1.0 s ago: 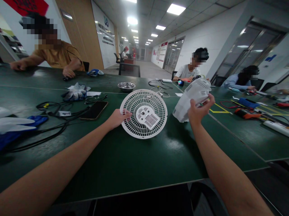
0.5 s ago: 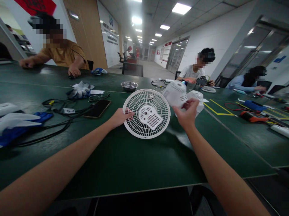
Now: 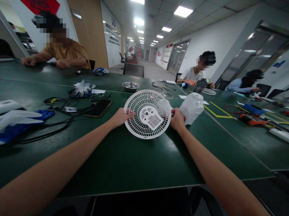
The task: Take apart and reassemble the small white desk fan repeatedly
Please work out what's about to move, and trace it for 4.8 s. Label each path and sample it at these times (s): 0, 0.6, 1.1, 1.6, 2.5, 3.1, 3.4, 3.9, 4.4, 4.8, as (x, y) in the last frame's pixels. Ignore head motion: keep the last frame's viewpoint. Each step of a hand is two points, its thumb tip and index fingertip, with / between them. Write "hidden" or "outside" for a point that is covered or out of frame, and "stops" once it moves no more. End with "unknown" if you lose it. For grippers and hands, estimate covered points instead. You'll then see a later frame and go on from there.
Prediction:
white round fan grille with motor: (148, 114) (148, 114) (148, 112) (143, 118) (141, 124) stops
left hand: (136, 113)/(134, 116) (135, 114)/(134, 116) (134, 109)/(135, 115) (122, 99)/(135, 110) (131, 111)/(134, 112) stops
right hand: (166, 114)/(172, 114) (160, 113)/(155, 118) (160, 111)/(155, 114) (159, 117)/(163, 110) (184, 109)/(199, 104) (187, 108)/(202, 103) (187, 108)/(202, 104) (165, 115)/(169, 105) (165, 117)/(170, 107) (164, 118)/(169, 107)

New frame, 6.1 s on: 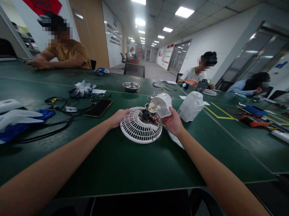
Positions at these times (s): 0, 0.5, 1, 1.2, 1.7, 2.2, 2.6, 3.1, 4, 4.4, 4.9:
white round fan grille with motor: (141, 125) (141, 125) (142, 125) (142, 125) (142, 126) (140, 132) (140, 132) (140, 132) (142, 129) (145, 127) (145, 127)
small white vented motor cover: (163, 105) (163, 104) (154, 107) (152, 110) (150, 113) (150, 116) (149, 115) (149, 116) (150, 115) (148, 115) (148, 115)
left hand: (132, 111)/(134, 112) (132, 111)/(134, 112) (132, 111)/(135, 112) (132, 111)/(135, 112) (137, 112)/(137, 104) (143, 126)/(143, 117) (143, 125)/(143, 116) (144, 126)/(144, 115) (142, 124)/(143, 112) (143, 132)/(140, 100) (145, 130)/(145, 104)
right hand: (170, 107)/(165, 108) (169, 107)/(168, 107) (157, 116)/(165, 104) (154, 121)/(161, 105) (153, 123)/(159, 105) (154, 126)/(156, 108) (152, 127)/(156, 108) (151, 127)/(156, 108) (152, 128)/(158, 105) (154, 130)/(156, 106) (154, 131)/(154, 107)

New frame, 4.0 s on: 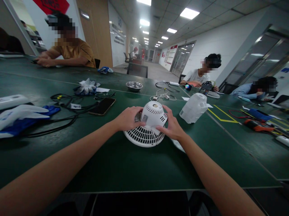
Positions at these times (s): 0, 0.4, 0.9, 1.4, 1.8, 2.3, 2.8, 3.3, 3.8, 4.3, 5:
white round fan grille with motor: (144, 128) (148, 127) (148, 127) (147, 127) (148, 127) (150, 129) (150, 129) (149, 129) (150, 128) (150, 128) (151, 131)
left hand: (145, 124)/(146, 112) (146, 131)/(144, 100) (147, 130)/(148, 104) (145, 130)/(148, 104) (145, 130)/(147, 101) (145, 131)/(148, 102) (147, 133)/(147, 100) (150, 129)/(148, 100) (148, 129)/(149, 100) (149, 130)/(148, 101) (149, 132)/(154, 106)
right hand: (155, 128)/(161, 105) (157, 130)/(160, 106) (157, 131)/(157, 107) (156, 130)/(159, 106) (160, 123)/(163, 104) (156, 131)/(162, 104) (153, 132)/(162, 104) (150, 130)/(160, 104) (151, 129)/(161, 103) (151, 129)/(161, 103) (151, 135)/(164, 103)

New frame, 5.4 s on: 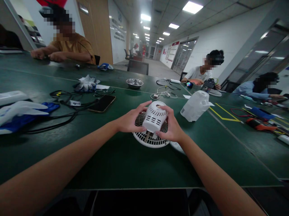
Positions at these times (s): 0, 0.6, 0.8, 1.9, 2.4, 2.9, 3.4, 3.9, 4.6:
white round fan grille with motor: (151, 129) (151, 128) (152, 128) (149, 117) (153, 111) (152, 114) (147, 112) stops
small white vented motor cover: (155, 116) (155, 115) (155, 116) (163, 105) (162, 110) (166, 111) (176, 111) stops
left hand: (146, 131)/(151, 102) (146, 130)/(152, 102) (146, 131)/(151, 102) (131, 100)/(133, 110) (139, 107)/(140, 107) (141, 109)/(139, 109) (137, 109)/(135, 110) stops
right hand: (156, 133)/(160, 107) (155, 133)/(160, 108) (156, 133)/(160, 107) (162, 118)/(172, 101) (169, 110)/(158, 113) (169, 110)/(174, 103) (177, 113)/(182, 105) (190, 112)/(207, 107) (187, 112)/(199, 109)

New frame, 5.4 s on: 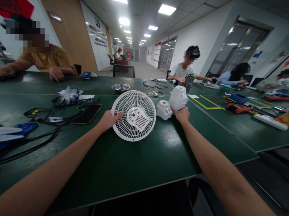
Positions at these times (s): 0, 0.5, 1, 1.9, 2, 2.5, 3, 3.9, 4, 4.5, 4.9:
small white vented motor cover: (164, 110) (164, 110) hidden hidden hidden hidden hidden (155, 105) stops
large white fan base housing: (178, 98) (184, 93) (167, 99) (178, 99) (178, 99) (180, 100) (181, 101) (180, 104) stops
right hand: (172, 111)/(182, 108) (176, 104)/(185, 103) (164, 108)/(173, 104) (176, 103)/(188, 97) (177, 102)/(188, 96) (180, 101)/(189, 97) (181, 100)/(191, 95) (157, 112)/(163, 103) (157, 112)/(164, 104) (159, 114)/(163, 118) (156, 113)/(153, 114)

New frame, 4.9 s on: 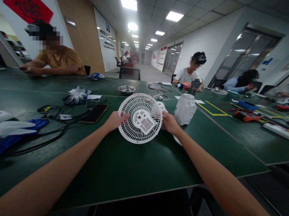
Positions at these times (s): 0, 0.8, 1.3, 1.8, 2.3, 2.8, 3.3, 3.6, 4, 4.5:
white round fan grille with motor: (140, 118) (140, 118) (147, 112) (138, 130) stops
left hand: (129, 116)/(128, 117) (130, 115)/(129, 117) (127, 109)/(129, 117) (129, 114)/(131, 116) stops
right hand: (161, 116)/(158, 118) (152, 117)/(145, 121) (159, 112)/(160, 106) (151, 128)/(154, 109) (163, 116)/(166, 105) (158, 118)/(159, 107) (161, 119)/(158, 114) (162, 118)/(166, 107) (159, 119)/(167, 106) (170, 107)/(163, 109)

